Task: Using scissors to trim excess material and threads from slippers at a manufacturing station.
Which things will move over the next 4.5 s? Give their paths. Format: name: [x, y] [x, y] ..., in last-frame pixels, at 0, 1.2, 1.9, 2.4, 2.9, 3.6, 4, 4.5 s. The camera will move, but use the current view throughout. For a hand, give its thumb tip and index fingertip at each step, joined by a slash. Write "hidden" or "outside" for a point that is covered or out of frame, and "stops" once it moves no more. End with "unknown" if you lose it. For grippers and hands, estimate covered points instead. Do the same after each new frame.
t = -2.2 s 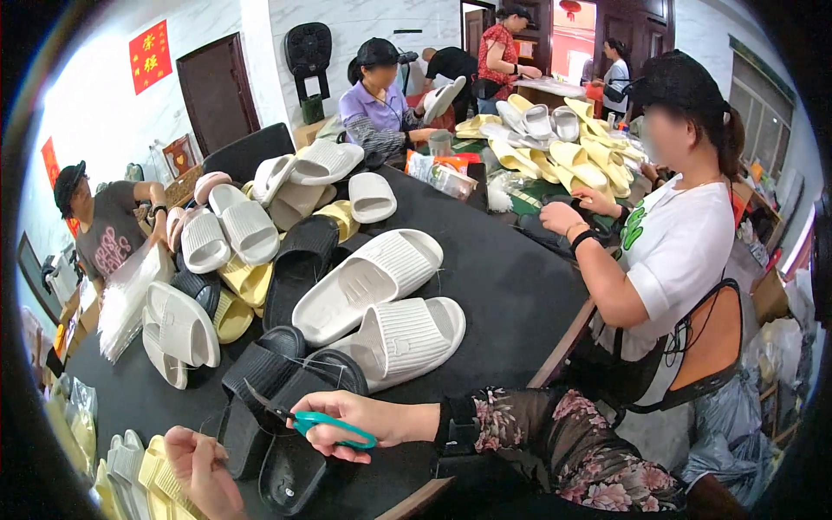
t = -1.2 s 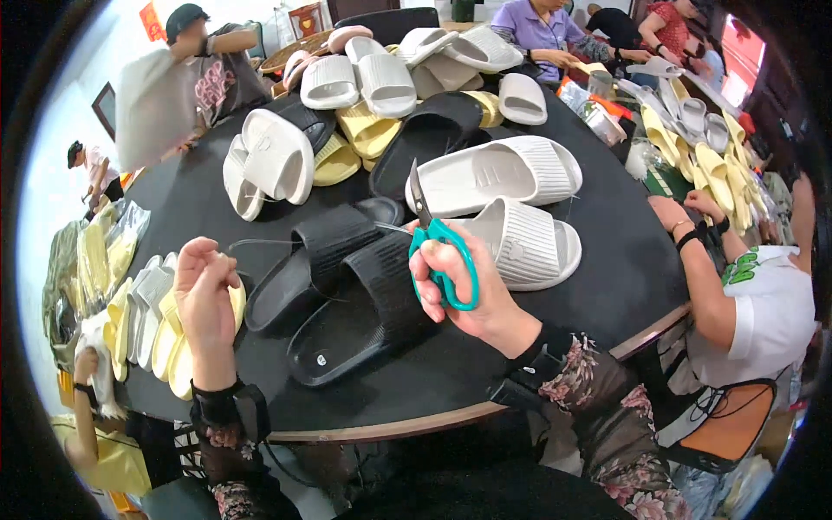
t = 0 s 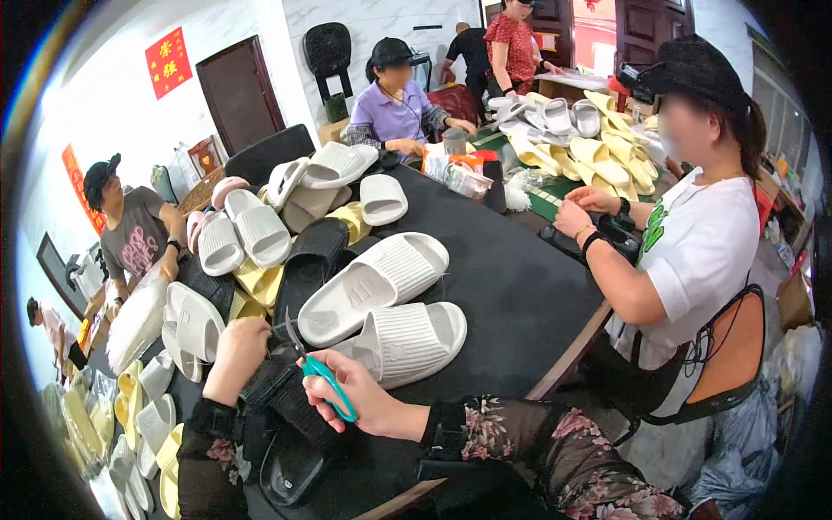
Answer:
teal-handled scissors: [313, 369] [322, 358] [324, 351] [322, 353] [322, 367] [316, 418] [311, 418] [309, 401]
pair of black slippers: [289, 409] [289, 409] [289, 409] [293, 395] [256, 386] [221, 393] [226, 394] [249, 393]
left hand: [269, 334]/[269, 333] outside [243, 421]/[251, 418] [275, 412]/[279, 408] [259, 419]/[241, 390] [224, 420]/[203, 393] [230, 424]/[206, 392] [252, 428]/[230, 398]
right hand: [305, 378]/[300, 364] [314, 372]/[308, 354] [314, 364]/[318, 338] [313, 366]/[317, 342] [317, 390]/[312, 355] [323, 436]/[313, 403] [320, 434]/[309, 403] [315, 415]/[307, 381]

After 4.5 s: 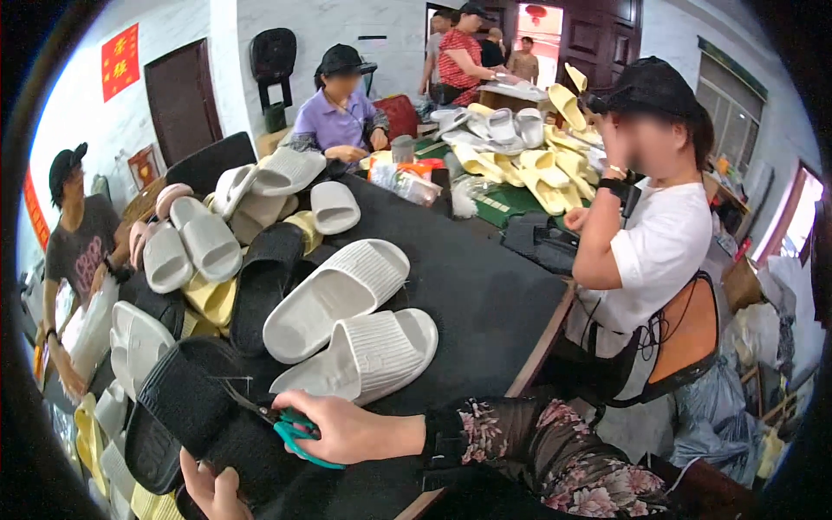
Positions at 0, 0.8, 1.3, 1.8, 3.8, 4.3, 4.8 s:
teal-handled scissors: [283, 425] [285, 422] [290, 435] [346, 362] [316, 417] [309, 435] [312, 447]
pair of black slippers: [214, 422] [212, 423] [215, 418] [251, 316] [276, 364] stops
left hand: [227, 463]/[196, 431] [248, 480]/[205, 441] [231, 451]/[205, 413] [269, 266]/[232, 248] unknown
right hand: [293, 439]/[278, 403] [289, 436]/[275, 404] [286, 455]/[265, 410] [335, 385]/[327, 329] [308, 431]/[286, 406] [304, 453]/[284, 426] [317, 468]/[298, 443]

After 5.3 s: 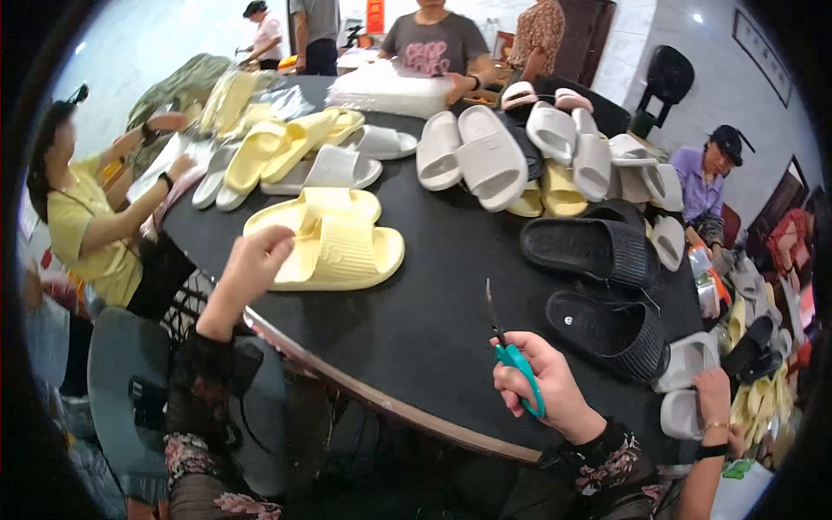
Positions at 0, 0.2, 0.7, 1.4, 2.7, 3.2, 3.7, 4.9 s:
teal-handled scissors: [508, 356] [501, 359] [527, 341] [521, 344] [532, 333] [545, 328] [548, 329] [560, 343]
pair of yellow slippers: [328, 239] [328, 239] [381, 258] [481, 227] [491, 242] [499, 253] [500, 254] [468, 254]
left hand: [290, 242]/[288, 234] [260, 232]/[259, 222] [380, 241]/[384, 230] [459, 235]/[451, 195] [455, 266]/[460, 235] [463, 284]/[473, 262] [464, 289]/[469, 271] [492, 286]/[488, 255]
right hand: [500, 372]/[495, 345] [492, 376]/[489, 349] [518, 352]/[513, 329] [506, 359]/[514, 330] [512, 358]/[534, 318] [525, 348]/[548, 309] [533, 347]/[550, 312] [542, 354]/[554, 325]

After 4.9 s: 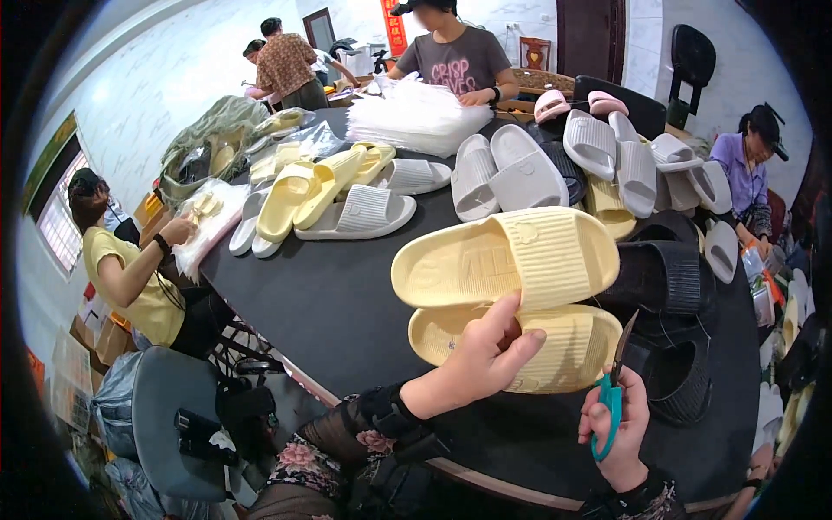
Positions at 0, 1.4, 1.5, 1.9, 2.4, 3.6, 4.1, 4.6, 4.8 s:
teal-handled scissors: [611, 389] [595, 391] [594, 391] [588, 394] [586, 392] [635, 361] [634, 365] [659, 387] [659, 379]
pair of yellow slippers: [512, 302] [510, 308] [510, 308] [512, 316] [535, 306] [658, 298] [691, 305] stops
left hand: [539, 334]/[535, 298] [537, 331]/[531, 283] [536, 331]/[531, 283] [534, 337]/[531, 291] [519, 329]/[519, 280] [639, 301]/[650, 284] [683, 309]/[687, 285] [677, 298]/[686, 272] [644, 270]/[648, 246]
right hand: [590, 403]/[606, 368] [578, 403]/[593, 369] [577, 404]/[593, 369] [569, 414]/[587, 377] [564, 410]/[585, 366] [622, 373]/[642, 328] [623, 376]/[639, 333] [641, 395]/[657, 345] [644, 389]/[652, 349]

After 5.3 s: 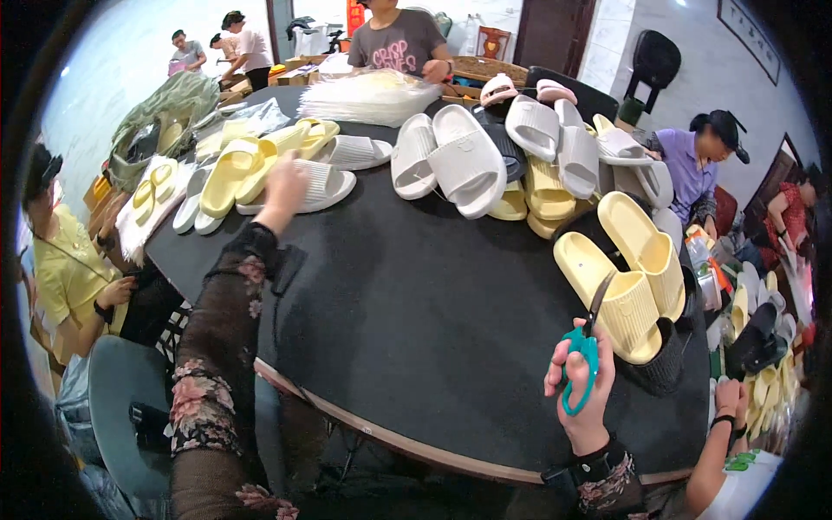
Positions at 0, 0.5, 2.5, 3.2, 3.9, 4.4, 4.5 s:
teal-handled scissors: [584, 343] [579, 340] [524, 324] [493, 345] [497, 338] [502, 354] [506, 350]
pair of light grey slippers: [330, 172] [331, 181] [444, 252] [427, 238] [440, 243] [425, 248] [428, 246]
left hand: [302, 164]/[296, 155] [306, 186]/[306, 186] [435, 263]/[430, 237] [395, 252]/[389, 215] [409, 269]/[400, 222] [420, 290]/[415, 237] [419, 289]/[417, 236]
right hand: [570, 349]/[575, 321] [565, 346]/[572, 319] [512, 336]/[515, 315] [485, 366]/[503, 333] [490, 359]/[504, 326] [488, 370]/[505, 340] [491, 363]/[510, 334]

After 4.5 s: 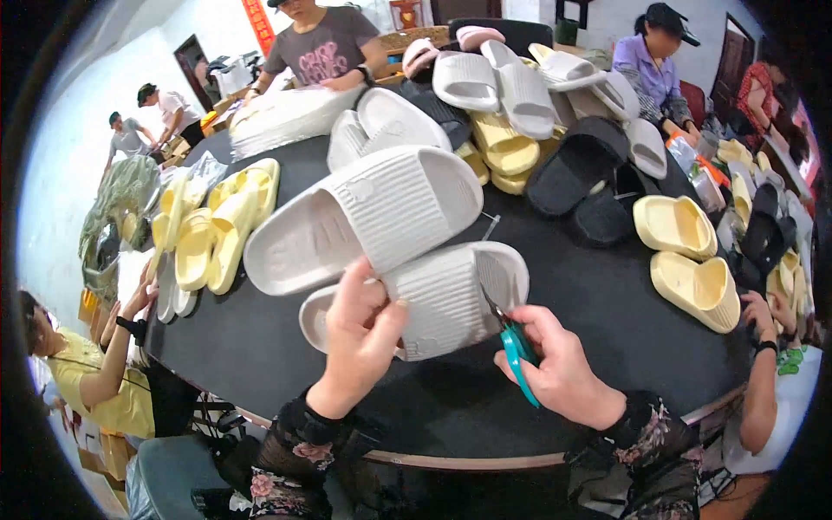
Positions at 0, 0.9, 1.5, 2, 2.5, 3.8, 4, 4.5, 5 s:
teal-handled scissors: [511, 338] [517, 315] [526, 311] [530, 308] [541, 307] [551, 304] [592, 304] [718, 315] [610, 323]
pair of light grey slippers: [390, 256] [415, 253] [420, 257] [420, 257] [420, 258] [409, 325] [449, 325] [657, 235] [641, 256]
left hand: [396, 306]/[375, 250] [403, 329]/[389, 263] [412, 343]/[398, 276] [413, 347]/[406, 281] [414, 349]/[407, 287] [448, 311]/[433, 271] [482, 307]/[468, 268] [640, 202]/[634, 155] [285, 181]/[278, 176]
right hand: [499, 358]/[510, 319] [508, 341]/[520, 296] [513, 338]/[526, 290] [516, 336]/[531, 288] [523, 332]/[540, 275] [537, 319]/[540, 277] [576, 323]/[579, 272] [717, 333]/[712, 267] [592, 346]/[602, 284]

